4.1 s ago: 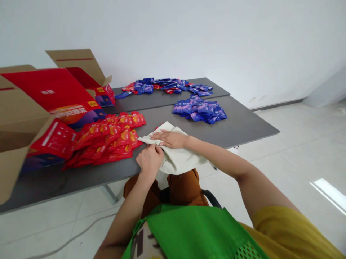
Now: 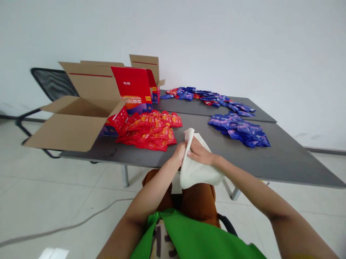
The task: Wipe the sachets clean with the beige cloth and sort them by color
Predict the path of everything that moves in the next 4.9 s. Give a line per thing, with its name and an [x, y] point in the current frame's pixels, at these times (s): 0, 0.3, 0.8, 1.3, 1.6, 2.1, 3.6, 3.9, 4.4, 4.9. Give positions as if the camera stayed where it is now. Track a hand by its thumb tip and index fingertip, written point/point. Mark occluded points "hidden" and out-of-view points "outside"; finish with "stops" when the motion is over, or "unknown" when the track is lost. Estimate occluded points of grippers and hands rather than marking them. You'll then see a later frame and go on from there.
beige cloth: [197, 164] [198, 161] [199, 163] [203, 158] [201, 157] [201, 158] [201, 147] [199, 136] [203, 139] [203, 145]
red sachet: hidden hidden hidden [184, 130] [174, 103] hidden hidden hidden hidden hidden
left hand: [192, 142]/[194, 141] [191, 143]/[194, 142] [190, 143]/[193, 142] [179, 129]/[179, 133] [176, 106]/[173, 105] [180, 124]/[178, 126] [184, 101]/[181, 102] [188, 94]/[182, 96] unknown
right hand: [186, 155]/[182, 139] [185, 146]/[181, 132] [189, 141]/[182, 134] [198, 138]/[196, 132] [197, 138]/[195, 132] [198, 138]/[195, 132] [196, 143]/[196, 131] stops

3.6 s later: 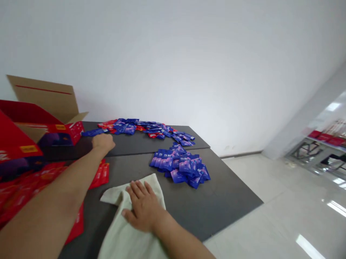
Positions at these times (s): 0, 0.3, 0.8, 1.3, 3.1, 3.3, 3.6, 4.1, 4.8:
beige cloth: [132, 219] [131, 197] [138, 199] [135, 216] [134, 228] [129, 203] [127, 203] [132, 189] [122, 204]
blue sachet: [129, 129] [129, 129] hidden hidden [107, 220] hidden hidden hidden hidden
left hand: [116, 141]/[110, 143] [126, 129]/[117, 131] unknown
right hand: [125, 214]/[127, 189] [124, 214]/[129, 186] [124, 211]/[127, 185] [120, 215]/[126, 187] [155, 140]/[156, 136] [142, 147]/[147, 141] [108, 217]/[113, 195] [113, 203]/[118, 182] [95, 228]/[107, 193]

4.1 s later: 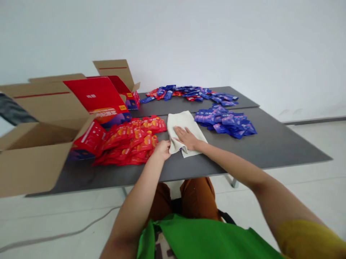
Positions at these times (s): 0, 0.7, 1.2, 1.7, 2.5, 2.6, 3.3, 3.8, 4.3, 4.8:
beige cloth: [184, 133] [180, 140] [181, 136] [179, 132] [188, 131] [189, 132] [190, 136] [190, 139] [187, 144] [186, 144]
blue sachet: hidden hidden hidden hidden [183, 148] [182, 147] [179, 133] hidden hidden hidden
left hand: [176, 141]/[177, 136] [176, 142]/[177, 137] [175, 144]/[177, 138] [175, 141]/[175, 137] [184, 145]/[182, 141] [184, 143]/[181, 140] [177, 144]/[178, 142] [181, 139]/[170, 137] [169, 138]/[157, 135] [174, 137]/[162, 130]
right hand: [174, 139]/[174, 128] [169, 148]/[169, 133] [171, 149]/[168, 134] [173, 138]/[167, 132] [179, 136]/[178, 130] [181, 135]/[180, 131] unknown

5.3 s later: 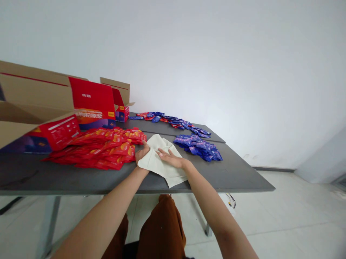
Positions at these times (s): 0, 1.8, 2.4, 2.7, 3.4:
beige cloth: [164, 160] hidden [166, 160] [168, 159] [174, 157]
left hand: [153, 151]/[144, 144] [149, 149]/[140, 141] [146, 149]/[138, 138] [153, 150]/[146, 138] [158, 152]/[153, 142]

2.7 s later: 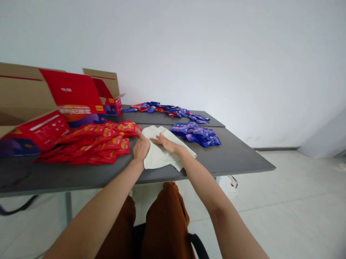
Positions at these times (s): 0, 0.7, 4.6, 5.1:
left hand: [147, 141]/[139, 130] [152, 142]/[146, 133] [153, 112]/[149, 111] [144, 99]/[145, 100]
right hand: [160, 134]/[149, 142] [163, 131]/[158, 138] unknown

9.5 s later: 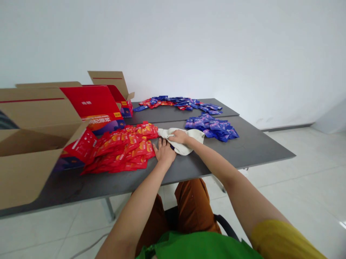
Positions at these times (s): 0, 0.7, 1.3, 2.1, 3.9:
beige cloth: [182, 140] [182, 143] [188, 148] [206, 169] [200, 165]
left hand: [176, 146]/[170, 139] [175, 147]/[170, 139] [171, 147]/[170, 142] [182, 134]/[171, 131] [175, 113]/[173, 115]
right hand: [169, 138]/[172, 139] [168, 142]/[172, 142] [170, 141]/[176, 142] [187, 161]/[192, 162] [184, 168]/[187, 166]

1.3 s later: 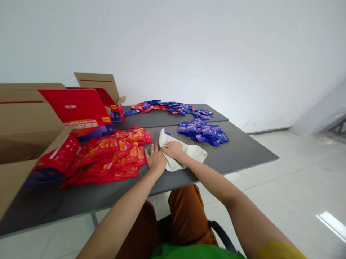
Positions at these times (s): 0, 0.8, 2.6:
beige cloth: [182, 153] [199, 174] [193, 170]
left hand: [164, 153]/[163, 147] [175, 139]/[164, 136] [168, 117]/[166, 119]
right hand: [163, 146]/[169, 147] [181, 166]/[186, 167] [178, 174]/[180, 172]

